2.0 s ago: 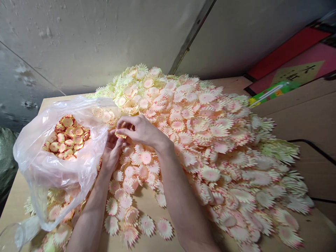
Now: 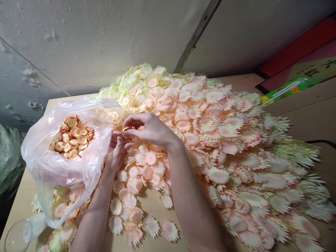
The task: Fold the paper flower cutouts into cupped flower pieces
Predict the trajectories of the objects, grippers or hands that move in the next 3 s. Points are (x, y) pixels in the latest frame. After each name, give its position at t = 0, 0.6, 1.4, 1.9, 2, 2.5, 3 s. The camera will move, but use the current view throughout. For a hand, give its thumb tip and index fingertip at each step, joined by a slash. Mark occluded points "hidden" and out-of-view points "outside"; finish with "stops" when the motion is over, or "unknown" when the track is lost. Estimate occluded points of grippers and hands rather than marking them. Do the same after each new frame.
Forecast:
right hand: (126, 133)/(124, 131) (126, 129)/(125, 128) (121, 132)/(123, 132) (123, 129)/(125, 131) (124, 127)/(125, 129) (139, 103)/(137, 105) (130, 136)/(127, 134)

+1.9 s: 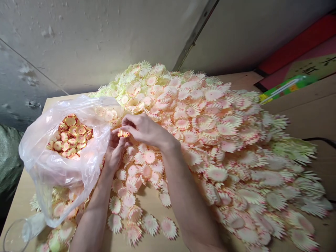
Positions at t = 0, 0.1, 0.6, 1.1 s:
left hand: (123, 137)/(121, 131) (123, 136)/(121, 132) (124, 138)/(121, 139) (121, 138)/(122, 136)
right hand: (121, 127)/(124, 130) (123, 126)/(124, 127) (137, 101)/(136, 104) (128, 135)/(126, 132)

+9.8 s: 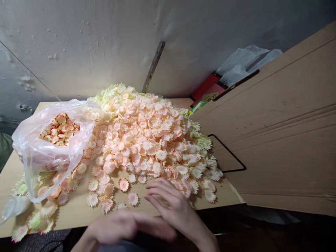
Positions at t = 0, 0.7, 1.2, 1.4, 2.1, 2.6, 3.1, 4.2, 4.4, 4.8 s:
small stack of red-tipped cream paper flower cutouts: (123, 185) (126, 161) (114, 127) (117, 129) (114, 126) stops
right hand: (150, 195)/(147, 198) (131, 165)/(125, 165) (116, 129)/(114, 133) (117, 125)/(115, 129) (117, 123)/(116, 125) (115, 124)/(114, 128) (116, 127)/(114, 131) (117, 127)/(116, 131) (118, 126)/(118, 130) (119, 124)/(120, 128)

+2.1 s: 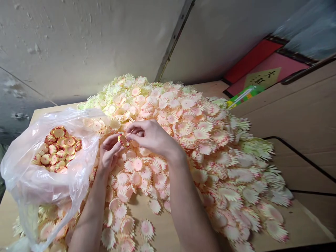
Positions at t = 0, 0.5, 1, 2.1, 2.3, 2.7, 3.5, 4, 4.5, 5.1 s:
left hand: (121, 143)/(119, 134) (122, 144)/(118, 138) (125, 145)/(121, 136) (125, 146)/(121, 136) (126, 147)/(120, 136) (124, 146)/(119, 136) (121, 144)/(120, 143) stops
right hand: (128, 136)/(126, 138) (125, 138)/(124, 143) (126, 142)/(124, 147) (128, 141)/(128, 147) (130, 141)/(130, 146) (131, 137)/(133, 143) (125, 141)/(124, 147) (125, 140)/(124, 147) (125, 139)/(126, 148) (125, 141)/(127, 149)

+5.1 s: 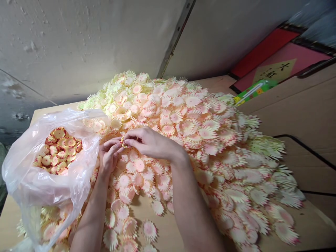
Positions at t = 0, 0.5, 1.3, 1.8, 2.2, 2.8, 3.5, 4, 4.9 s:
right hand: (126, 142)/(128, 150) (132, 133)/(134, 140) (127, 139)/(126, 144) (126, 139)/(126, 145) (129, 141)/(126, 146) (137, 132)/(138, 135) (128, 142)/(131, 142) (129, 136)/(126, 135) (145, 115)/(142, 113)

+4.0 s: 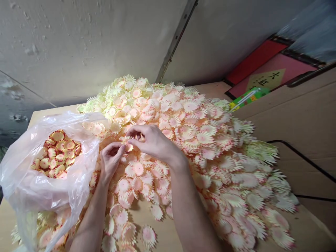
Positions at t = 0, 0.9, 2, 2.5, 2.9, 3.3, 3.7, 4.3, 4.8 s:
small stack of red-tipped cream paper flower cutouts: (127, 144) (124, 151) (128, 146) (123, 143) (124, 142) (126, 142) (126, 144) stops
left hand: (126, 146)/(125, 148) (122, 148)/(120, 152) (128, 149)/(123, 149) (120, 146)/(120, 139) (127, 151)/(122, 138) (127, 151)/(122, 138) (130, 154)/(124, 140) stops
right hand: (129, 140)/(126, 139) (145, 120)/(142, 118) (146, 125)/(143, 125) (127, 144)/(124, 146) (127, 144)/(125, 143) (130, 147)/(128, 146) (130, 148)/(129, 147) (125, 150)/(126, 148) (126, 147)/(127, 144)

